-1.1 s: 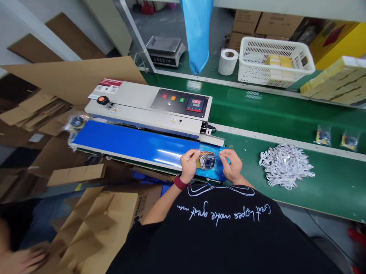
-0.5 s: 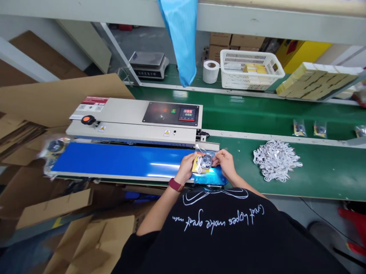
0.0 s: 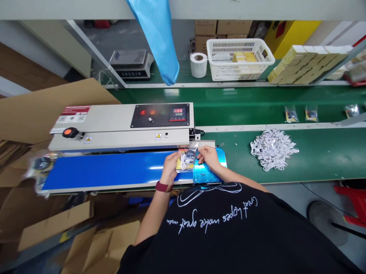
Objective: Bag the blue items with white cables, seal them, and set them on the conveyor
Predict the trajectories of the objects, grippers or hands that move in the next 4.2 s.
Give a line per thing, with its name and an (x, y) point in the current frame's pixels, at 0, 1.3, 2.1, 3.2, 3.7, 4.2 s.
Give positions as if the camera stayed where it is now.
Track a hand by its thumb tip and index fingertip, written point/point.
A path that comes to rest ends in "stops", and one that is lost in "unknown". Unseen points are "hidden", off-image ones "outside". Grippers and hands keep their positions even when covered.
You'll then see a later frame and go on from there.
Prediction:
clear bag with blue item and yellow card: (291, 114) (291, 114) (301, 103) (327, 139) (308, 152) (267, 145)
coiled white cable: hidden hidden hidden (305, 138) (278, 151) (247, 149)
left hand: (183, 152)/(183, 153) (215, 139)/(215, 140) (290, 105)/(291, 104) (298, 133)/(289, 136) (282, 142)/(269, 144) (252, 139)/(245, 142)
right hand: (197, 148)/(200, 153) (265, 171)/(262, 171) (295, 152)/(294, 158) (325, 148)/(304, 138) (292, 158)/(280, 148) (268, 144)/(266, 139)

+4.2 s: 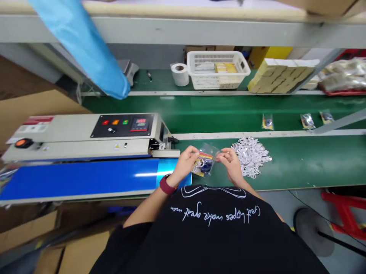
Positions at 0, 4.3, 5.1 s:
clear bag with blue item and yellow card: (268, 122) (252, 115) (243, 147)
left hand: (202, 153)/(198, 155) (264, 113)/(262, 116) (246, 144)/(247, 139)
right hand: (220, 157)/(221, 151) (261, 165)/(261, 166) (279, 135)/(281, 134)

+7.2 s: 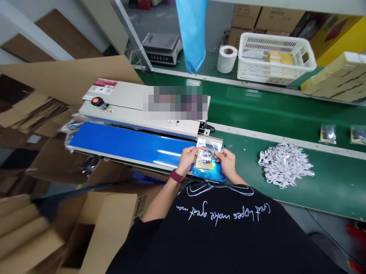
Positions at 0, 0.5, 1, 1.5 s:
clear bag with blue item and yellow card: (205, 158) (188, 150) (157, 143) (157, 143)
coiled white cable: (203, 159) (186, 151) (156, 143) (156, 143)
left hand: (199, 149)/(196, 155) (182, 141)/(182, 144) (136, 153)/(138, 158) (134, 156)/(137, 164)
right hand: (216, 152)/(218, 157) (196, 142)/(199, 146) (187, 165)/(190, 170) (231, 169)/(232, 172)

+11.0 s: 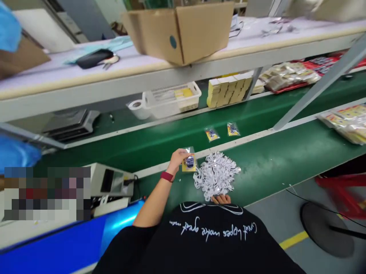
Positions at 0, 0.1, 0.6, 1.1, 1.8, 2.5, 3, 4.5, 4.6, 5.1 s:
clear bag with blue item and yellow card: (189, 161) (186, 180) (161, 235) (128, 245) (108, 273) (120, 253) (116, 251) (116, 256) (115, 255) (113, 252)
coiled white cable: hidden hidden hidden (121, 235) (100, 272) (115, 255) (114, 251) (116, 255) (113, 256) (111, 255)
left hand: (191, 154)/(186, 153) (190, 171)/(186, 168) (155, 250)/(164, 218) (127, 266)/(139, 231) outside/(133, 242) (112, 251)/(125, 230) (101, 252)/(111, 247) (107, 245)/(115, 242) (105, 243)/(113, 242) (101, 243)/(114, 239)

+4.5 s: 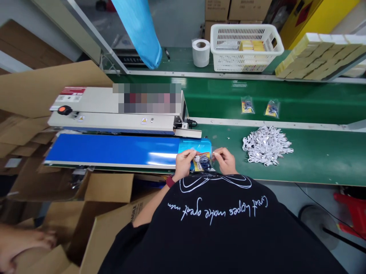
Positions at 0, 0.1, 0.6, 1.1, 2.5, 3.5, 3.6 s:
clear bag with blue item and yellow card: (203, 161) (202, 160) (197, 159) (188, 150) hidden hidden hidden
clear bag with blue item and yellow card: (247, 106) (247, 106) (247, 106) (247, 106) (247, 106) (267, 105) (257, 112)
coiled white cable: (203, 161) (200, 160) (195, 160) (186, 150) hidden hidden hidden
coiled white cable: hidden hidden hidden hidden hidden (286, 95) (271, 102)
left hand: (196, 152)/(198, 153) (194, 150)/(196, 152) (189, 149)/(192, 152) (181, 141)/(182, 147) (239, 107)/(236, 107) (259, 103)/(258, 102) (253, 108)/(250, 109)
right hand: (216, 154)/(215, 157) (216, 154)/(215, 157) (208, 148)/(210, 151) (198, 142)/(200, 148) (247, 143)/(245, 142) (296, 93)/(292, 95) (279, 100)/(277, 101)

